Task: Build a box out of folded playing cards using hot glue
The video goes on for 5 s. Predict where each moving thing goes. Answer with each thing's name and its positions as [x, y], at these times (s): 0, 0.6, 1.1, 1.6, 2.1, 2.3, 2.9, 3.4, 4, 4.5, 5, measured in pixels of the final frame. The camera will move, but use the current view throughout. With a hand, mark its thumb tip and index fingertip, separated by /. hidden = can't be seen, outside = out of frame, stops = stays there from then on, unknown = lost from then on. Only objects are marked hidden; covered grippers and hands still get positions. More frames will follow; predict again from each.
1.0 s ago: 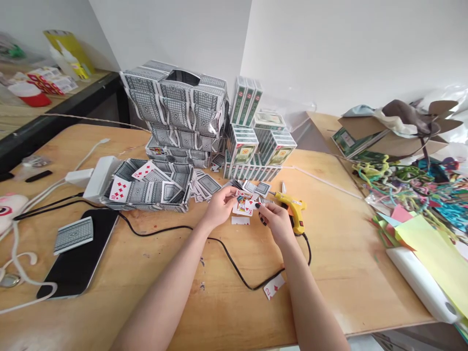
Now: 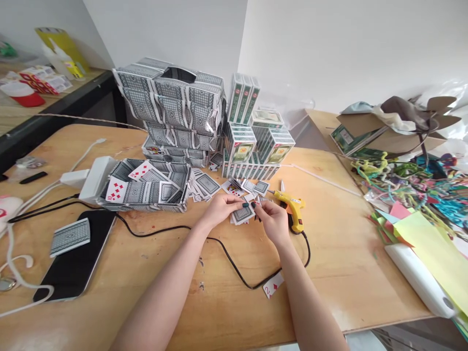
red-suit face card piece: [244, 213] [244, 218] [246, 212] [247, 214] [248, 214] [253, 201] [248, 184] [248, 184] [248, 184] hidden hidden
colorful face card piece: hidden hidden hidden hidden hidden hidden hidden hidden [233, 195] [235, 192] [242, 194]
left hand: [247, 206]/[247, 204] [249, 210]/[246, 212] [246, 203]/[245, 206] [248, 205]/[240, 213] [248, 203]/[239, 215] [225, 186]/[230, 205] [230, 196]/[237, 186] [227, 193]/[233, 194] [228, 190]/[229, 192] [228, 189]/[229, 190] [235, 194]/[236, 190]
right hand: [255, 205]/[254, 212] [254, 207]/[253, 214] [255, 205]/[253, 207] [254, 207]/[253, 212] [256, 205]/[255, 211] [265, 201]/[261, 202] [254, 209]/[246, 204] [246, 209]/[235, 200] [244, 209]/[236, 194] [244, 205]/[240, 194] [251, 200]/[253, 195]

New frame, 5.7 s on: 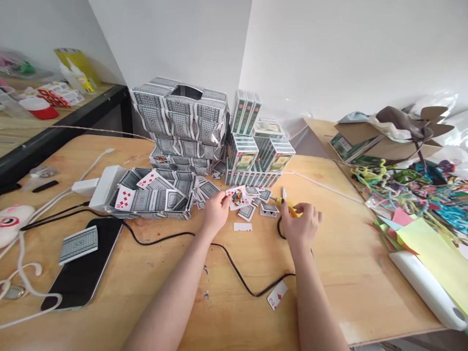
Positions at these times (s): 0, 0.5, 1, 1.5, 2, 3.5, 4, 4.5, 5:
yellow hot glue gun: [293, 211] [295, 209] [276, 202] [275, 201] [280, 201] [301, 211] stops
colorful face card piece: [238, 197] [235, 195] [242, 200] [243, 201] [243, 202] [243, 201] [248, 209] [251, 214] [249, 218]
narrow white card strip: [243, 227] [243, 227] [243, 227] [243, 227] [243, 227] [250, 222] [253, 211] [254, 212] hidden
left hand: [230, 197]/[231, 202] [227, 197]/[229, 202] [232, 199]/[233, 205] [234, 201]/[234, 205] [233, 200]/[233, 206] [233, 199]/[235, 203] [239, 205]/[245, 204] [241, 208]/[250, 207] [254, 217]/[253, 214]
right hand: [285, 204]/[293, 208] [290, 213]/[297, 217] [269, 211]/[277, 215] [271, 211]/[276, 215] [277, 210]/[280, 215] [255, 223]/[256, 224] [263, 209]/[261, 205] [264, 210]/[263, 208] [263, 215]/[259, 214]

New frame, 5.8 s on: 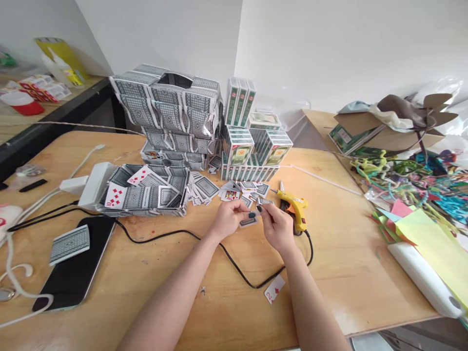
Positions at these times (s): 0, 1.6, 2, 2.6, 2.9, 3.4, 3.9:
colorful face card piece: [248, 219] [245, 215] [244, 212] [244, 205] [244, 205] [244, 205] hidden
two of diamonds card strip: [275, 288] [275, 288] [275, 288] [275, 288] [275, 288] [282, 281] [241, 201]
left hand: [255, 216]/[248, 216] [248, 209]/[246, 216] unknown
right hand: [264, 211]/[259, 213] [258, 206]/[258, 214] [261, 203]/[263, 213] [282, 197]/[279, 201] [285, 197]/[282, 201] [283, 199]/[280, 200] [275, 205]/[269, 201]

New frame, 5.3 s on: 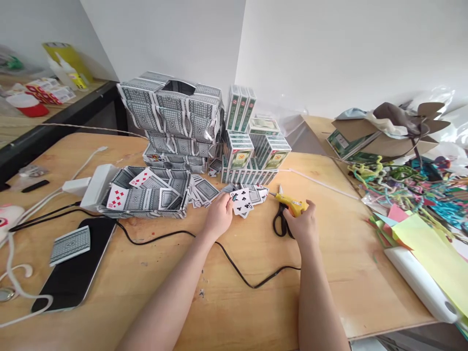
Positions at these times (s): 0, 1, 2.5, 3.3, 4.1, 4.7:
yellow hot glue gun: [295, 206] [272, 198] [291, 208] stops
two of diamonds card strip: hidden hidden [239, 200] [246, 212] [248, 211] hidden
short clubs card piece: [241, 202] [239, 200] [246, 211] [243, 213] [244, 215] [245, 219]
left hand: [232, 201]/[232, 207] [230, 199]/[231, 207] [239, 205]/[240, 213] [237, 199]/[239, 206] [239, 201]/[242, 208] [249, 211]/[248, 208]
right hand: [286, 209]/[304, 199] [273, 210]/[271, 192] [248, 213]/[248, 216] [258, 213]/[260, 216] [264, 214]/[266, 214] [261, 212]/[260, 213]

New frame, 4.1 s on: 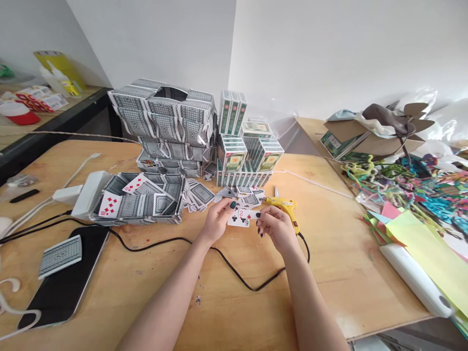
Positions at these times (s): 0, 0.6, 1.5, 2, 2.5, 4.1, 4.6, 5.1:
short clubs card piece: [238, 218] [240, 223] [245, 227] [248, 230] [231, 211] stops
left hand: [234, 204]/[238, 211] [245, 213]/[244, 211] [250, 222]/[246, 221] [251, 225]/[246, 226] unknown
right hand: [260, 216]/[262, 216] [256, 214]/[256, 216] [258, 214]/[257, 215] [256, 215]/[256, 216] [265, 206]/[264, 197] [303, 219]/[313, 215] unknown

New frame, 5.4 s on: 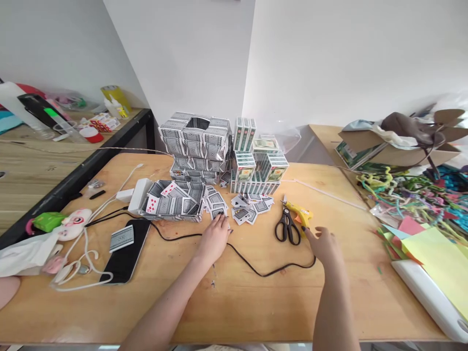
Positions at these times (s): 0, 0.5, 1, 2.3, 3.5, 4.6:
yellow hot glue gun: [302, 215] [302, 215] [302, 214] [314, 218] stops
right hand: [305, 226]/[312, 227] [304, 229]/[305, 233] [307, 231]/[310, 227] [299, 224]/[301, 224] [244, 212]/[242, 218] [250, 211]/[248, 216]

